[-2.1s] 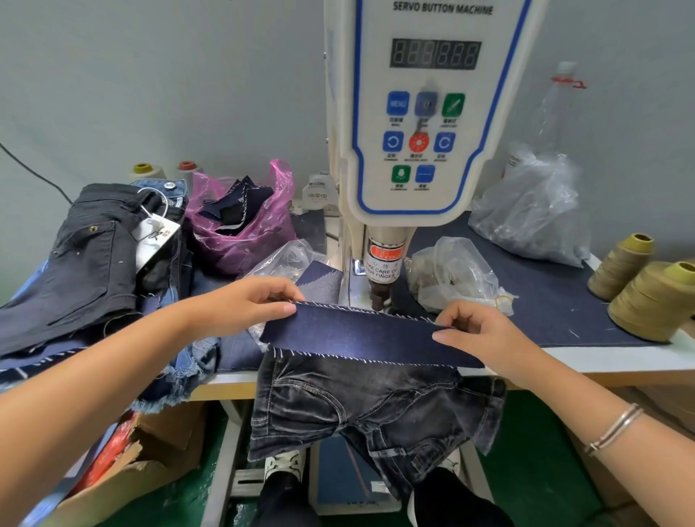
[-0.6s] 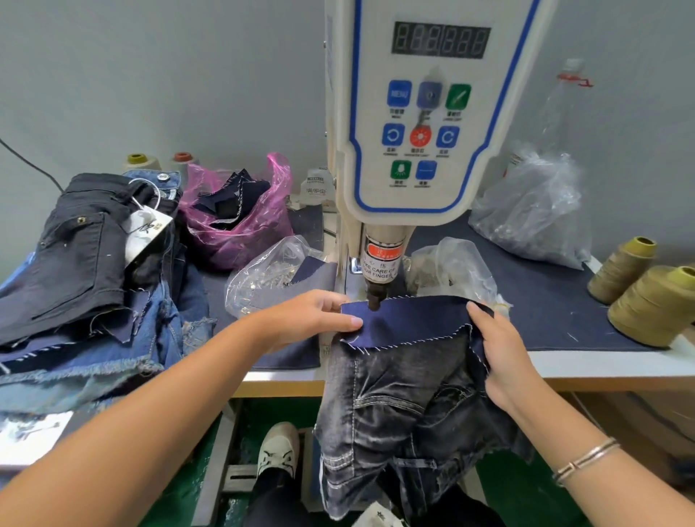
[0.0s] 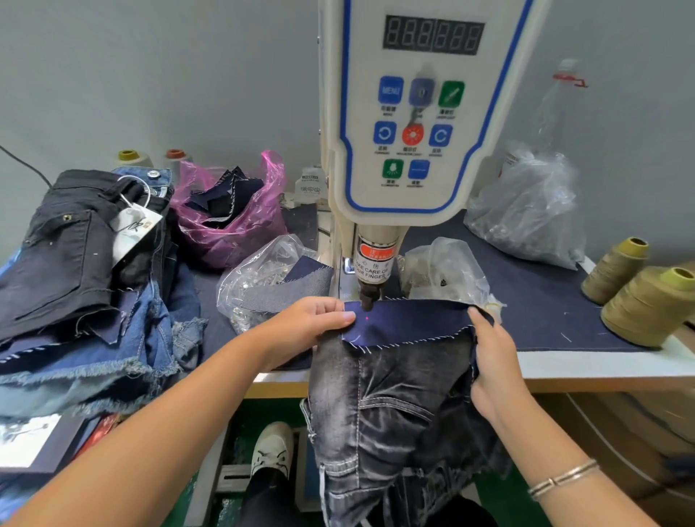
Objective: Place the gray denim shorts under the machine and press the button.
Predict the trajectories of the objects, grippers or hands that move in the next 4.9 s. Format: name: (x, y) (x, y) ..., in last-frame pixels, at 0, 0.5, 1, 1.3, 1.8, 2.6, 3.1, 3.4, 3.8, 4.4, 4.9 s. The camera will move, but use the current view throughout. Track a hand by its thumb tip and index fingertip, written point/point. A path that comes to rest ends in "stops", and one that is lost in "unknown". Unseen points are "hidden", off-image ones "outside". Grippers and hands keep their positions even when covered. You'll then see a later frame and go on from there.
gray denim shorts: (396, 418) (393, 418) (394, 415) (394, 416) (392, 414) (389, 414) (391, 424) (394, 428) (368, 443) (287, 415) (284, 422)
navy fabric strip with frayed edges: (410, 323) (404, 322) (402, 321) (403, 320) (402, 321) (402, 321) (397, 333) (389, 348) (346, 356) (303, 328) (298, 349)
left hand: (356, 317)/(352, 330) (354, 322)/(361, 323) (350, 320)/(347, 322) (351, 321)/(345, 322) (348, 320)/(337, 323) (345, 321)/(335, 324) (355, 329)/(361, 334) (340, 342)/(346, 346) (372, 338)/(380, 324) (298, 328)/(300, 331) (294, 348)/(291, 345)
right hand: (465, 308)/(452, 302) (453, 310)/(444, 306) (455, 310)/(449, 305) (455, 310)/(450, 304) (456, 311)/(449, 304) (457, 311)/(448, 303) (448, 316)/(434, 311) (442, 331)/(426, 326) (376, 324)/(367, 331) (444, 283)/(444, 284) (440, 290)/(447, 276)

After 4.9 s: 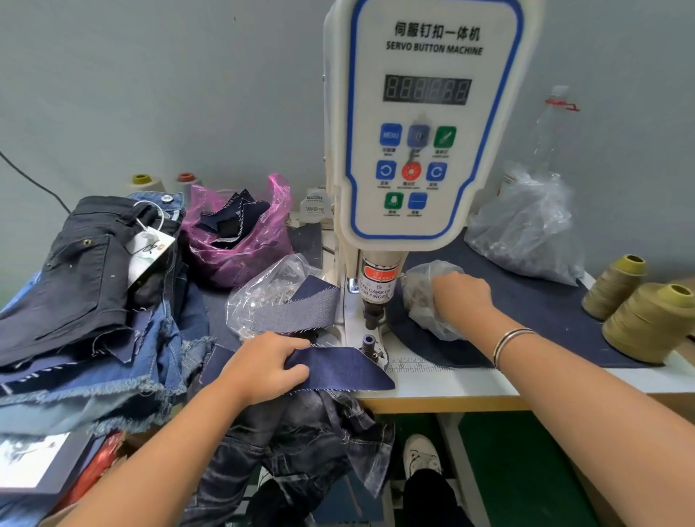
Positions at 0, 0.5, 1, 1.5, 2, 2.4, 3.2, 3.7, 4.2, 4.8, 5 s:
gray denim shorts: (291, 440) (296, 446) (299, 443) (298, 444) (299, 444) (301, 443) (350, 461) stops
navy fabric strip with frayed edges: (304, 367) (299, 371) (297, 374) (296, 374) (296, 375) (296, 374) (325, 371) stops
left hand: (300, 366)/(297, 363) (305, 372)/(285, 367) (305, 370)/(288, 370) (305, 370)/(288, 369) (305, 370)/(287, 369) (304, 372)/(287, 370) (337, 336)/(346, 335) (363, 336)/(370, 330) (368, 335)/(375, 337) (365, 329)/(371, 333) (366, 325)/(373, 332)
right hand: (443, 307)/(449, 293) (445, 292)/(448, 295) (373, 331)/(382, 344) (370, 326)/(370, 333) (371, 327)/(368, 334) (371, 327)/(365, 333) (365, 331)/(364, 337) (366, 332)/(362, 336) (371, 331)/(365, 330) (374, 328)/(366, 325) (374, 326)/(368, 321)

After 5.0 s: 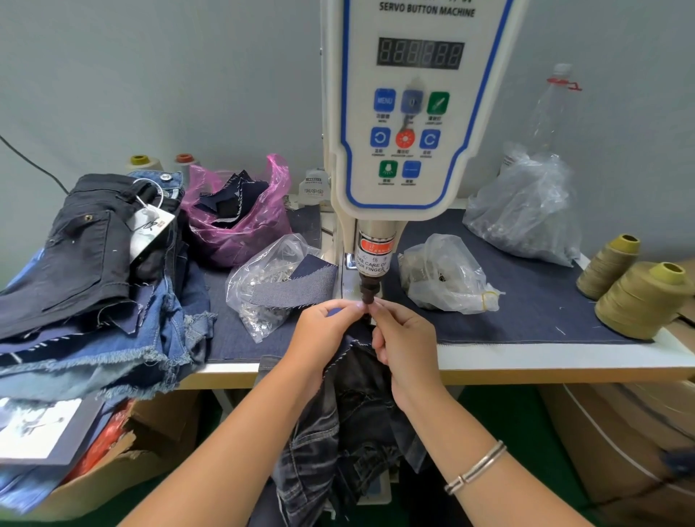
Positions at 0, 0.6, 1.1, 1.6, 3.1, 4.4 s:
gray denim shorts: (345, 426) (345, 426) (289, 424) (291, 405) stops
navy fabric strip with frayed edges: (351, 334) (351, 334) (286, 324) (273, 339) (262, 344) (262, 341)
folded gray-blue fabric scrap: (298, 286) (298, 286) (298, 286) (281, 278) (216, 298) (213, 310)
left hand: (363, 300)/(370, 307) (359, 311)/(370, 305) (299, 317)/(305, 318) (299, 325)/(299, 326) (297, 323)/(285, 331) (301, 323)/(294, 319)
right hand: (371, 301)/(365, 296) (383, 315)/(376, 300) (304, 307)/(287, 297) (294, 259)/(289, 252) (230, 274)/(216, 272) (285, 270)/(281, 275)

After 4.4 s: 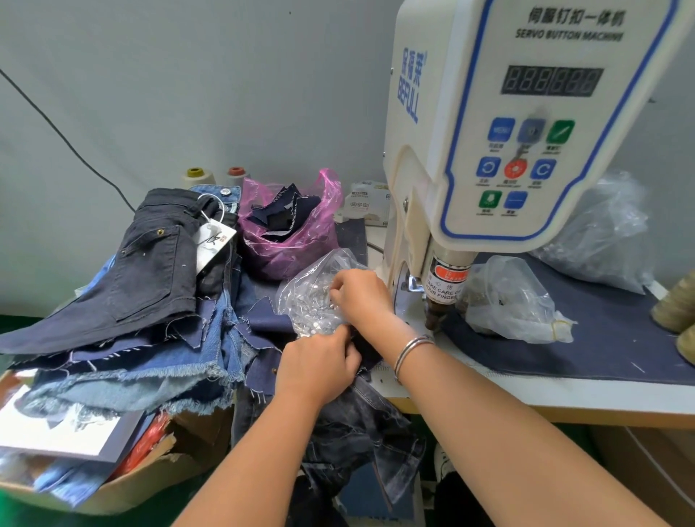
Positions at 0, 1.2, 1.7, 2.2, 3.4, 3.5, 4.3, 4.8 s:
gray denim shorts: (342, 435) (347, 432) (348, 434) (348, 433) (331, 448) (328, 449) (437, 455) (398, 421)
navy fabric strip with frayed edges: (313, 359) (326, 356) (326, 356) (327, 356) (337, 373) (344, 379) (392, 349) (382, 359)
left hand: (352, 342)/(344, 337) (346, 344)/(337, 346) (347, 342)/(339, 343) (346, 342)/(338, 343) (337, 351)/(361, 344) (348, 359)/(372, 353) (318, 374)/(318, 329) (318, 355)/(314, 328)
right hand: (335, 287)/(331, 292) (425, 338)/(422, 337) (426, 339)/(421, 330) (441, 343)/(432, 321) (376, 368)/(411, 387) (378, 388)/(408, 404) (473, 341)/(453, 339) (456, 362)/(436, 352)

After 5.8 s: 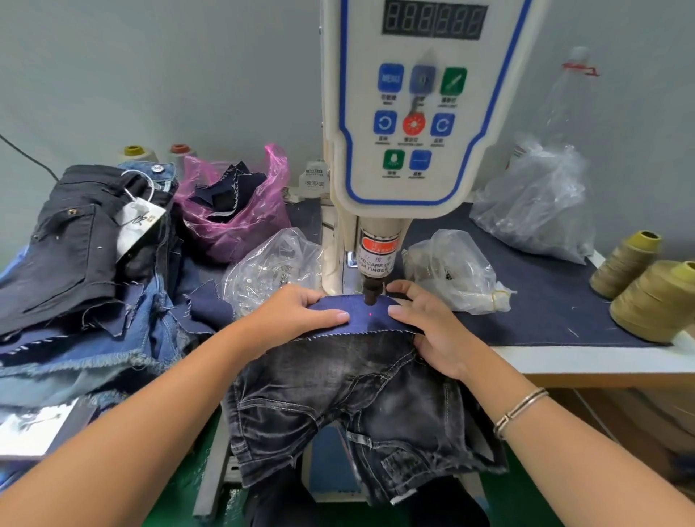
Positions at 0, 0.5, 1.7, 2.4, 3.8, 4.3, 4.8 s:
gray denim shorts: (358, 402) (355, 398) (353, 403) (352, 401) (350, 403) (350, 404) (358, 427)
navy fabric strip with frayed edges: (345, 316) (346, 317) (345, 319) (344, 318) (344, 319) (345, 325) (313, 364)
small metal button: hidden hidden hidden hidden (368, 315) (368, 322) (355, 347)
left hand: (349, 315)/(343, 325) (345, 322)/(347, 325) (339, 313)/(347, 316) (338, 312)/(347, 314) (341, 312)/(347, 316) (347, 318)/(346, 321) (353, 346)/(350, 349)
right hand: (385, 309)/(383, 289) (385, 314)/(388, 295) (388, 318)/(397, 302) (385, 317)/(402, 310) (385, 315)/(400, 308) (380, 324)/(386, 313) (368, 339)/(376, 329)

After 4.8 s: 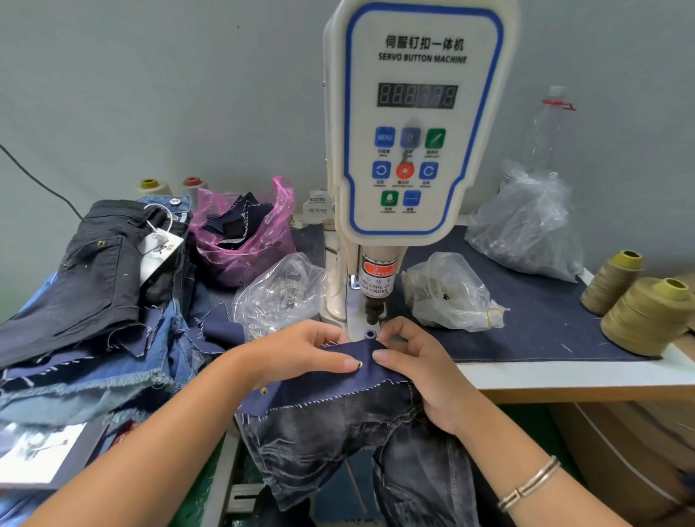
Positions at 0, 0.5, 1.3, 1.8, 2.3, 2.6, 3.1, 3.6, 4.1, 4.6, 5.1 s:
gray denim shorts: (364, 440) (328, 424) stops
navy fabric strip with frayed edges: (320, 380) (288, 362) (272, 333) stops
small metal button: (359, 364) (319, 342) (295, 329) stops
small metal button: hidden hidden hidden hidden hidden hidden hidden (451, 273) (383, 318) (376, 323) (373, 322)
left hand: (357, 363)/(355, 366) (317, 358)/(327, 347) (296, 335)/(284, 333) stops
right hand: (371, 356)/(378, 346) (374, 335)/(371, 334) (442, 291)/(441, 285) (450, 289)/(447, 283) (441, 291)/(441, 292) (440, 293)/(439, 292) (441, 289)/(444, 297) (454, 276)/(447, 272) (388, 322)/(383, 311) (374, 326)/(379, 318) (374, 332)/(380, 316)

